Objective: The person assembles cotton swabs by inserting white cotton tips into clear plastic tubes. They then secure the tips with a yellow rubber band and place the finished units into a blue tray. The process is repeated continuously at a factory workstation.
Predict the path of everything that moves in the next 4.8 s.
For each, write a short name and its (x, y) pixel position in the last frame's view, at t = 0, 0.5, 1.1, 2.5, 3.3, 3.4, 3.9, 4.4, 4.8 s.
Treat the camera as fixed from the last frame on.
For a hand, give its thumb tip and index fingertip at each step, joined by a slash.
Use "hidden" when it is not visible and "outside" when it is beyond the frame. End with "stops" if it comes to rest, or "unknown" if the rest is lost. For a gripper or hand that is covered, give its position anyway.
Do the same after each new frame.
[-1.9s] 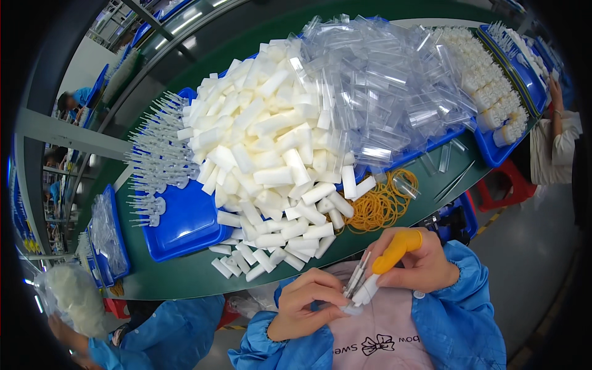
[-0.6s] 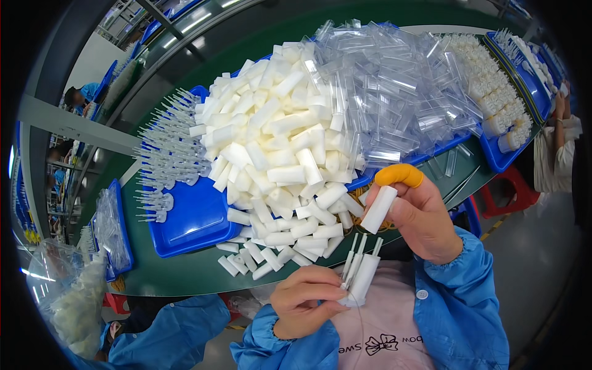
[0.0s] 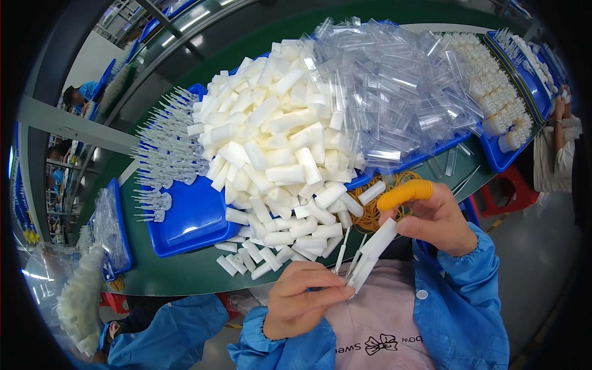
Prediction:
white pronged plastic holder: (352, 275) (360, 275) (334, 260) (363, 274) (352, 261) (335, 256) (348, 268) (371, 273) (366, 267)
white foam tip: (361, 274) (354, 264) (345, 251) hidden hidden hidden hidden hidden hidden
white foam tip: (379, 240) (377, 266) (337, 251) hidden hidden hidden hidden hidden hidden
white foam tip: hidden hidden hidden (392, 222) (362, 254) (346, 245) (358, 261) (382, 267) hidden
white foam tip: (372, 192) (372, 192) (368, 196) (363, 209) (363, 209) (363, 209) (399, 192) (386, 209) (380, 245)
left hand: (335, 295)/(347, 289) (343, 300)/(358, 290) (331, 278)/(324, 264) (345, 299)/(359, 290) (340, 278)/(337, 265) (325, 272)/(323, 260) (333, 284)/(337, 275) (349, 290)/(360, 280) (344, 291)/(365, 282)
right hand: (397, 228)/(386, 213) (393, 253)/(385, 241) (381, 211)/(375, 199) (401, 211)/(396, 200) (378, 239)/(375, 213) (367, 221)/(368, 192) (406, 193)/(396, 165) (403, 204)/(382, 180) (395, 234)/(382, 218)

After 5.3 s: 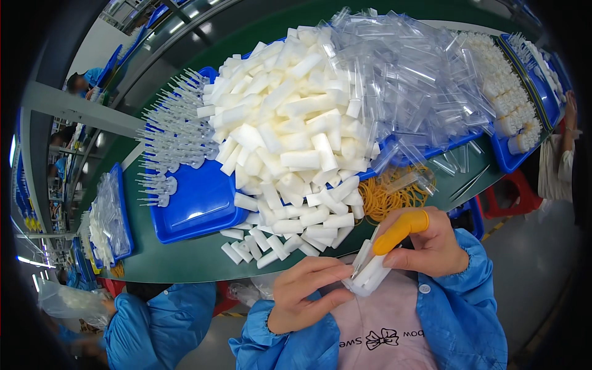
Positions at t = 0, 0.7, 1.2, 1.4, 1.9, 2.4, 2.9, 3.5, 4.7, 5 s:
white pronged plastic holder: (364, 276) (302, 254) (315, 258) (343, 267) (360, 272) (365, 273) (372, 270) (336, 251) (371, 254) (372, 255)
white foam tip: hidden hidden (369, 201) (393, 204) (392, 219) (393, 226) (382, 271) hidden hidden hidden
clear plastic tube: hidden hidden hidden hidden hidden hidden hidden (425, 179) (416, 244) (415, 247)
left hand: (349, 289)/(349, 268) (285, 268)/(280, 256) (299, 270)/(293, 263) (330, 286)/(334, 284) (345, 296)/(360, 296) (348, 298)/(365, 298) (360, 294)/(350, 266) (340, 283)/(302, 236) (367, 281)/(361, 249) (367, 280)/(367, 256)
right hand: (384, 265)/(378, 248) (370, 208)/(355, 202) (386, 205)/(382, 189) (404, 199)/(400, 183) (404, 207)/(395, 196) (400, 217)/(395, 200) (390, 269)/(390, 253) (437, 195)/(443, 178) (429, 252)/(433, 214) (421, 263)/(431, 221)

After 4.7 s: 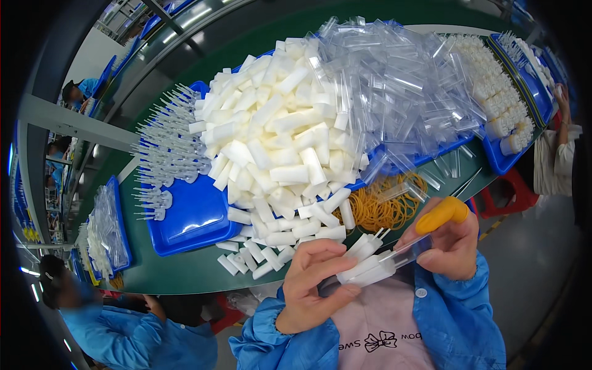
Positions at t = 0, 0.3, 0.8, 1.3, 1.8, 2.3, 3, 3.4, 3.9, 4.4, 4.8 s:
white pronged plastic holder: (363, 264) (363, 265) (367, 264) (348, 259) (361, 253) (363, 253) (347, 249) (319, 243) (362, 251) (373, 255) (370, 258)
clear plastic tube: (405, 253) (405, 256) (392, 259) (389, 257) (400, 245) (400, 244) (363, 259) hidden hidden hidden hidden
clear plastic tube: (392, 192) (392, 192) (392, 192) (392, 192) (392, 192) (392, 192) (392, 192) (389, 193) (439, 205) (420, 219) (420, 229)
left hand: (359, 289)/(352, 260) (359, 289)/(358, 266) (364, 289)/(350, 253) (340, 289)/(313, 247) (346, 279)/(335, 242) (355, 283)/(339, 243) (334, 276)/(320, 241) (295, 270)/(285, 232) (358, 281)/(332, 235) (370, 288)/(351, 250) (364, 285)/(348, 247)
right hand: (418, 261)/(422, 223) (411, 272)/(420, 231) (410, 265)/(418, 224) (412, 261)/(414, 235) (423, 239)/(422, 216) (424, 237)/(425, 216) (416, 233)/(422, 196) (407, 200)/(402, 184) (452, 201)/(444, 179) (436, 211)/(434, 181) (428, 232)/(435, 202)

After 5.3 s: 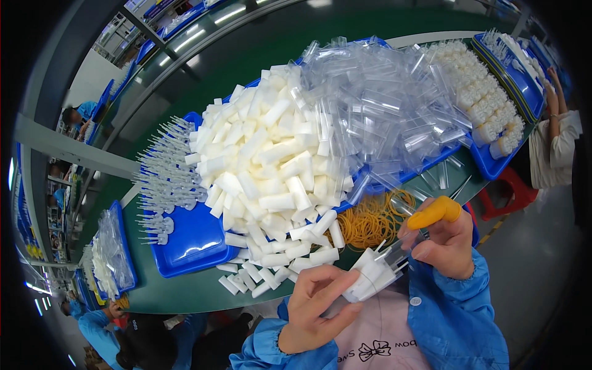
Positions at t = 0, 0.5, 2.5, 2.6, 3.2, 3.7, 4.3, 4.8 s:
white pronged plastic holder: (368, 277) (369, 281) (317, 265) (317, 265) (334, 267) (346, 271) (351, 275) (343, 268)
clear plastic tube: (400, 250) (394, 262) hidden hidden hidden hidden hidden hidden
clear plastic tube: hidden hidden hidden hidden (413, 225) (390, 241) (375, 264) (376, 262)
left hand: (362, 309)/(351, 273) (361, 308)/(360, 273) (318, 291)/(288, 261) (316, 291)/(287, 261) (329, 294)/(304, 263) (345, 303)/(319, 272) (347, 295)/(333, 271) (340, 296)/(323, 262)
right hand: (409, 256)/(414, 224) (406, 263)/(411, 234) (373, 208)/(382, 189) (370, 206)/(380, 188) (430, 224)/(437, 193) (406, 242)/(405, 210) (395, 260)/(393, 234) (397, 263)/(400, 247)

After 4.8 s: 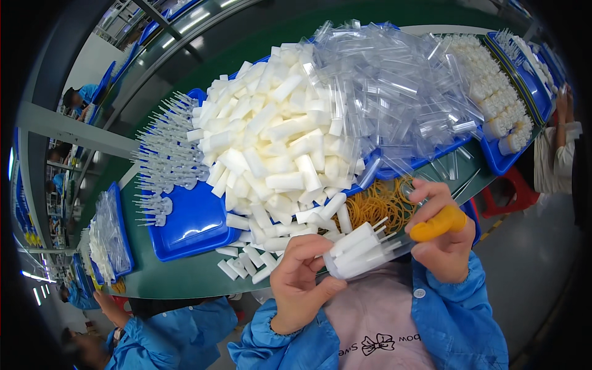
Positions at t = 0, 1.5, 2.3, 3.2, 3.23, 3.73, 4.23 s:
white pronged plastic holder: (353, 254) (346, 254) (364, 257) (368, 264) (368, 265) (365, 256) (359, 256)
clear plastic tube: hidden (425, 206) (402, 232) (412, 253) (413, 252) (401, 256) (400, 250)
left hand: (349, 285)/(332, 247) (341, 285)/(315, 253) (362, 288)/(342, 255) (354, 288)/(366, 275) (353, 288)/(367, 276) (356, 281)/(358, 267) (348, 285)/(335, 251)
right hand: (409, 252)/(414, 235) (435, 207)/(444, 180) (423, 232)/(418, 193) (425, 257)/(430, 234) (426, 258)/(431, 235) (415, 261)/(418, 231) (418, 253)/(424, 238)

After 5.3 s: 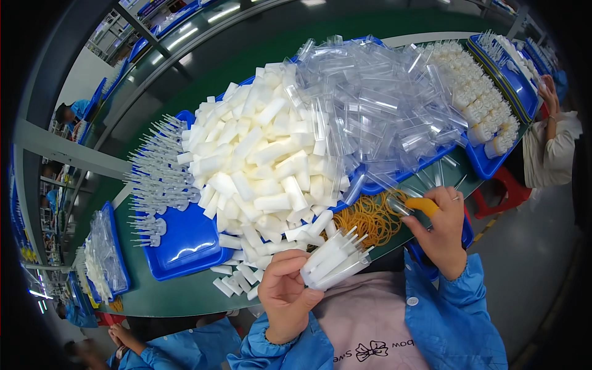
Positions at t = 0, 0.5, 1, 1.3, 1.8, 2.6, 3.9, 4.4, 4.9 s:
white pronged plastic holder: (330, 263) (335, 264) (343, 268) (370, 279) (371, 280) (374, 283) (376, 287) (381, 290) (377, 292)
clear plastic tube: (399, 207) (422, 204) (451, 222) (423, 243) (426, 248) (417, 266) (420, 282) (411, 282) (379, 273)
left hand: (325, 292)/(300, 261) (326, 292)/(305, 261) (333, 297)/(313, 265) (359, 306)/(346, 282) (363, 307)/(350, 287) (365, 310)/(350, 285) (368, 313)/(373, 286) (368, 315)/(374, 283) (368, 288)/(388, 266)
right hand: (412, 220)/(417, 205) (436, 212)/(433, 200) (477, 207)/(461, 191) (439, 237)/(435, 222) (442, 239)/(432, 223) (446, 268)/(434, 235) (440, 301)/(442, 251) (428, 289)/(426, 255) (393, 298)/(385, 252)

